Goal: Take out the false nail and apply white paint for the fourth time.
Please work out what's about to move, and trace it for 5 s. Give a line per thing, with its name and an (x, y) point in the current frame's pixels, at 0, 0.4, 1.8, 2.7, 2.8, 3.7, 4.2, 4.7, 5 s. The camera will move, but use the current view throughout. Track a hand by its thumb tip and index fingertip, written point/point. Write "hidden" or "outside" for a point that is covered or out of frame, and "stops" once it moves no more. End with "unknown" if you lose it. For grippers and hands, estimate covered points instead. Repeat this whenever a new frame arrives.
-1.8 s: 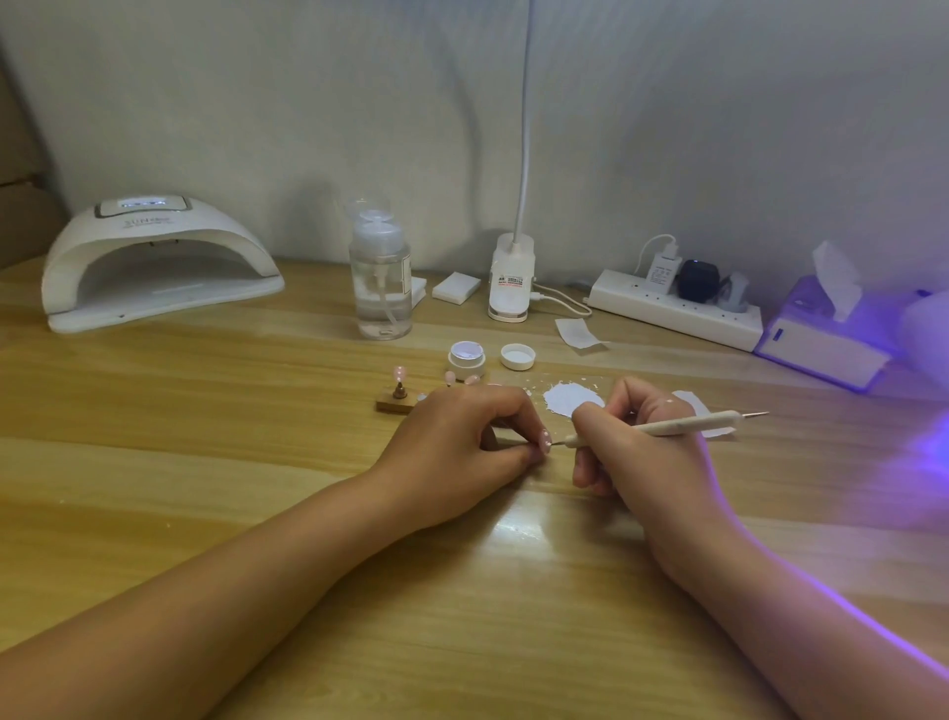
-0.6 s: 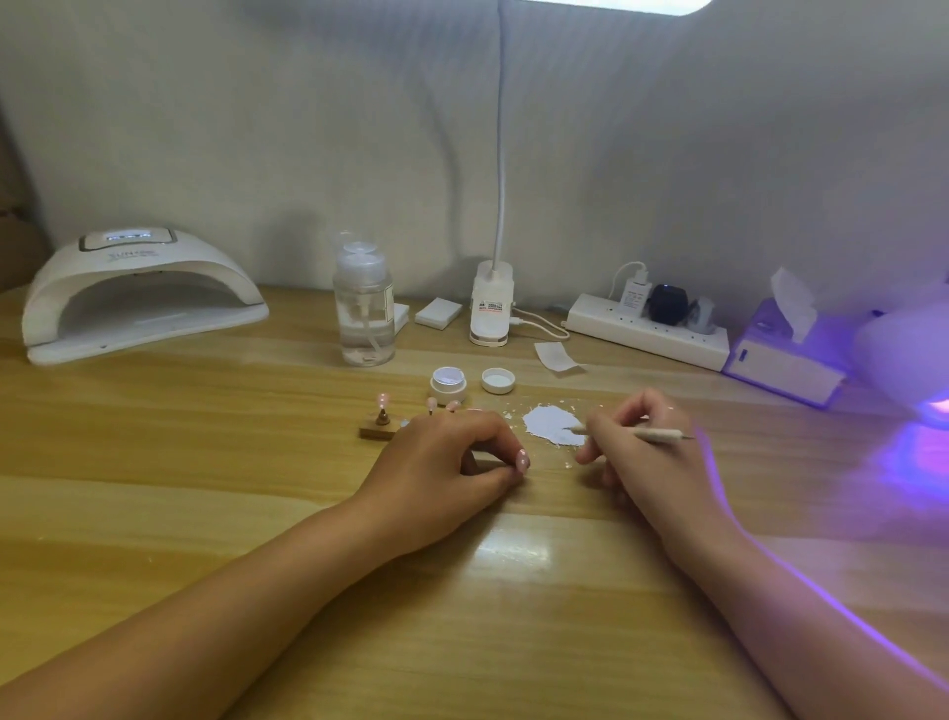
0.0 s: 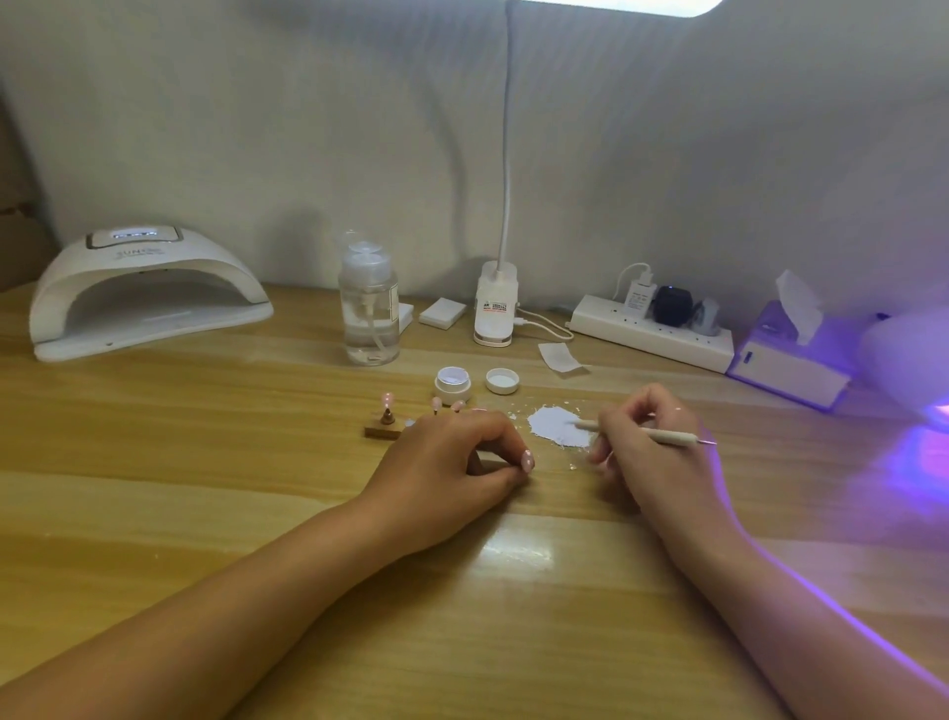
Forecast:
white dotting tool: (641, 432) (640, 451) (633, 453) (631, 452) (630, 452) (629, 451) (737, 428) (710, 434) (702, 436)
pink false nail on metal stand: (528, 462) (527, 463) (525, 465) (525, 464) (524, 464) (525, 464) (527, 444) (405, 361) (406, 390)
left hand: (528, 471)/(533, 472) (526, 471)/(533, 471) (525, 473)/(530, 471) (525, 471)/(531, 469) (524, 470)/(530, 470) (524, 471)/(531, 469) (524, 458)/(533, 457) (424, 381)/(422, 372) (415, 407)/(419, 391)
right hand: (601, 409)/(611, 423) (556, 429)/(580, 448) (552, 450)/(572, 464) (553, 450)/(578, 469) (552, 451)/(574, 467) (555, 450)/(581, 466) (683, 345)/(688, 386) (634, 371)/(639, 412) (623, 376)/(635, 417)

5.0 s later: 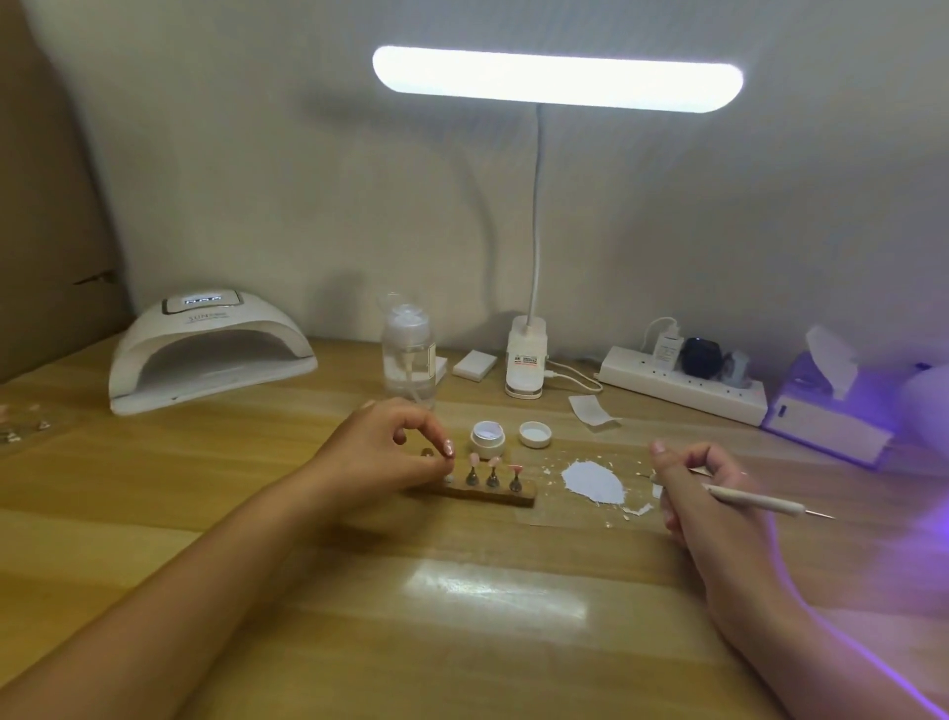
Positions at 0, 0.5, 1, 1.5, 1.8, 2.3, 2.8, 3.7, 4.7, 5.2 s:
white dotting tool: (738, 497) (731, 497) (719, 497) (671, 492) (667, 499) (674, 489) (684, 496) (665, 508) (744, 482) (674, 495)
pink false nail on metal stand: (473, 469) (473, 469) (477, 471) (562, 481) (582, 531) (579, 534) (566, 523) stops
left hand: (453, 462)/(458, 448) (461, 473)/(457, 448) (480, 478)/(475, 470) (564, 486)/(563, 486) (578, 532)/(579, 532) (571, 532)/(577, 531) (566, 522)/(574, 522) stops
right hand: (656, 435)/(670, 476) (647, 437)/(666, 478) (636, 440)/(653, 477) (635, 479)/(652, 492) (628, 486)/(646, 499) (637, 470)/(653, 486) (610, 457)/(632, 475) (594, 494)/(619, 511) (674, 409)/(684, 436) (622, 487)/(644, 497)

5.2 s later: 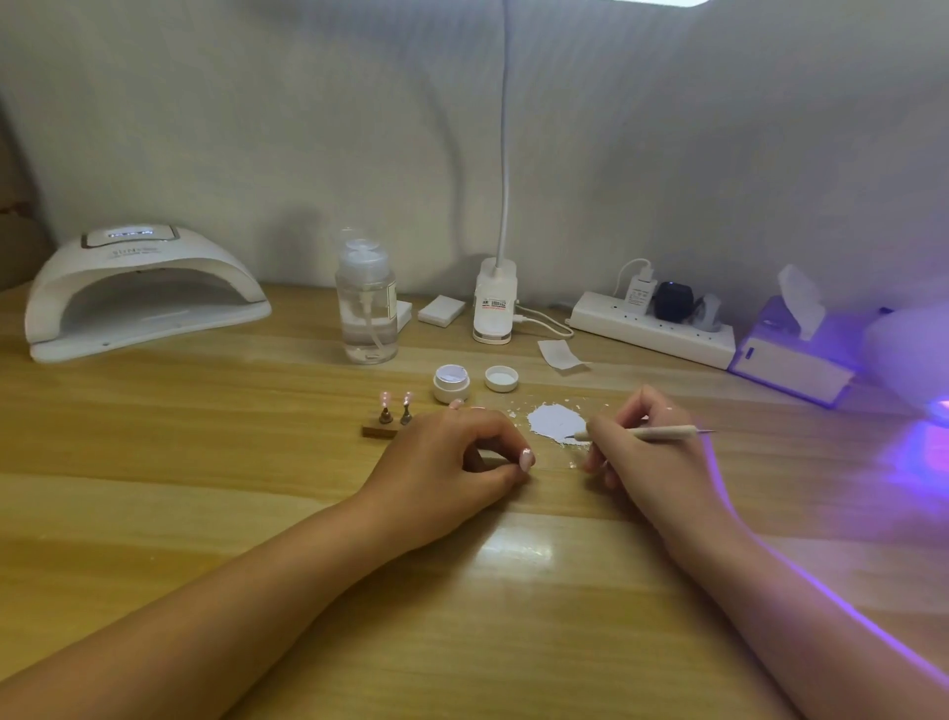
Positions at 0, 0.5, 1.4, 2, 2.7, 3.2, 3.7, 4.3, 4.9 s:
white dotting tool: (639, 434) (633, 437) (629, 448) (629, 449) (629, 448) (629, 447) (651, 439) (633, 434) (655, 423)
right hand: (588, 427)/(609, 436) (579, 418)/(602, 436) (554, 444)/(577, 459) (554, 449)/(575, 458) (553, 444)/(579, 457) (557, 436)/(581, 450) (580, 381)/(607, 421) (586, 417)/(607, 437) (605, 388)/(623, 409)

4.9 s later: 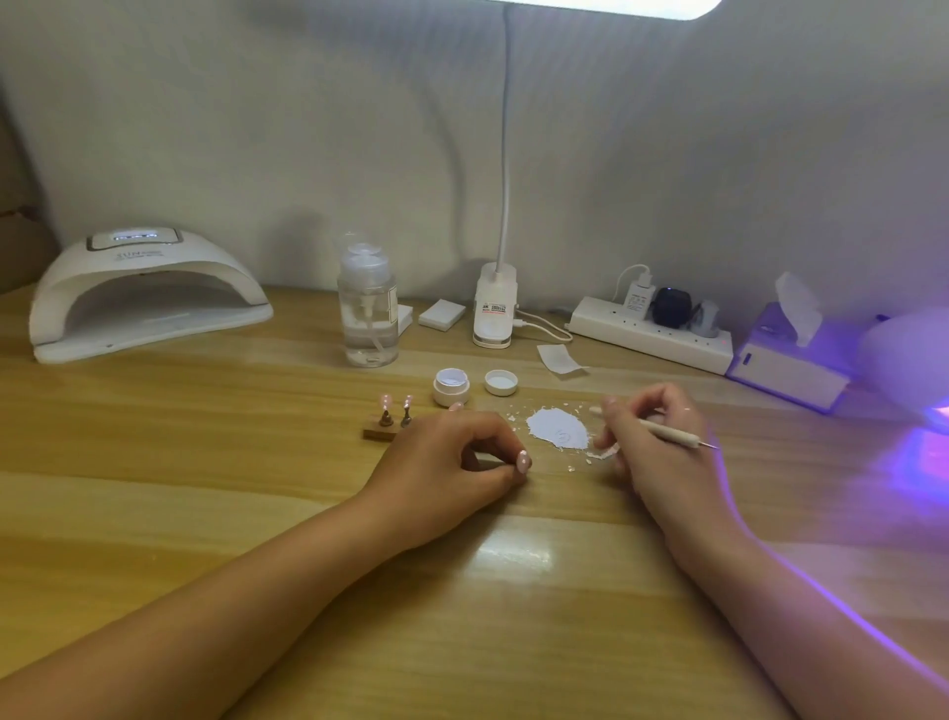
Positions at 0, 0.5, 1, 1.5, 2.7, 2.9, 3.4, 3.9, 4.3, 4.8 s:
white dotting tool: (652, 428) (635, 458) (620, 461) (623, 460) (713, 438) (704, 435) (697, 436) stops
pink false nail on metal stand: (523, 462) (516, 463) (515, 464) (515, 464) (405, 343) (416, 377) (427, 406) stops
left hand: (526, 468)/(527, 470) (520, 466)/(517, 467) (518, 466)/(522, 469) (520, 467)/(523, 468) (427, 363)/(421, 360) (433, 396)/(428, 391) (441, 414)/(434, 414) (445, 418)/(434, 417) (447, 421)/(438, 410) (467, 427)/(461, 407)
right hand: (603, 393)/(621, 414) (546, 440)/(575, 457) (537, 467)/(557, 471) (536, 461)/(564, 473) (640, 385)/(653, 422) (632, 387)/(651, 425) (624, 384)/(639, 423) stops

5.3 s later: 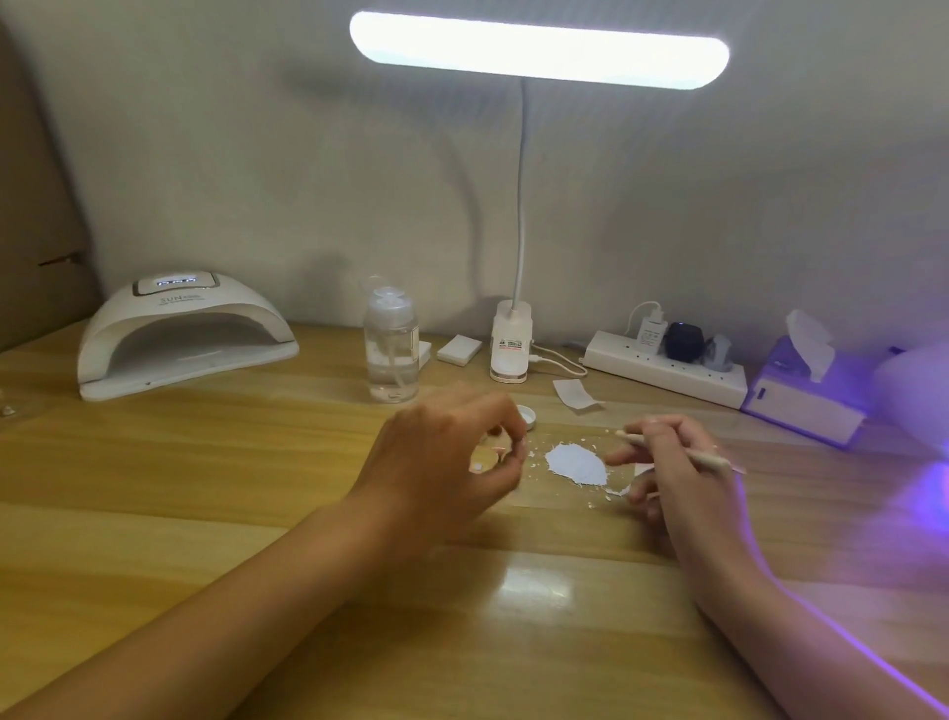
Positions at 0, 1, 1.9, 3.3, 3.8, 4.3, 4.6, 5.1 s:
white dotting tool: (678, 450) (637, 476) (657, 474) (655, 463) (637, 474) (668, 456) (654, 492) (644, 493)
pink false nail on metal stand: (517, 448) (543, 502) (542, 502) (540, 505) (543, 498) (541, 501) stops
left hand: (525, 450)/(521, 446) (540, 504)/(547, 506) (540, 508)/(545, 505) (535, 508)/(541, 503) (539, 507)/(546, 500) (535, 507)/(545, 505) (536, 509)/(543, 507) (530, 508)/(540, 511)
right hand: (639, 413)/(628, 430) (604, 458)/(616, 473) (600, 430)/(605, 448) (615, 422)/(613, 436) (597, 447)/(618, 468) (631, 413)/(630, 421) (567, 451)/(587, 471) (565, 485)/(586, 498)

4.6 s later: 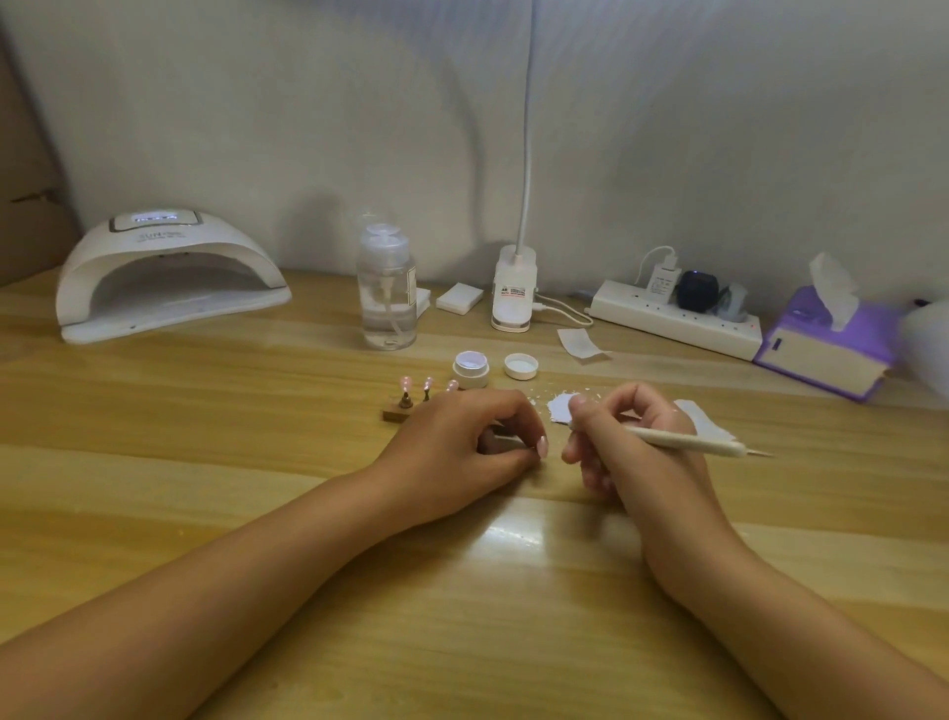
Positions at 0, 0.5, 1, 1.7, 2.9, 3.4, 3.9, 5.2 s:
white dotting tool: (663, 438) (652, 440) (651, 439) (651, 439) (698, 390) (653, 426) (685, 408) (649, 438)
right hand: (572, 395)/(592, 417) (568, 431)/(590, 444) (566, 426)/(589, 443) (568, 425)/(594, 442) (651, 345)/(643, 373) (603, 403)/(622, 423) (639, 356)/(643, 374) (567, 429)/(597, 441)

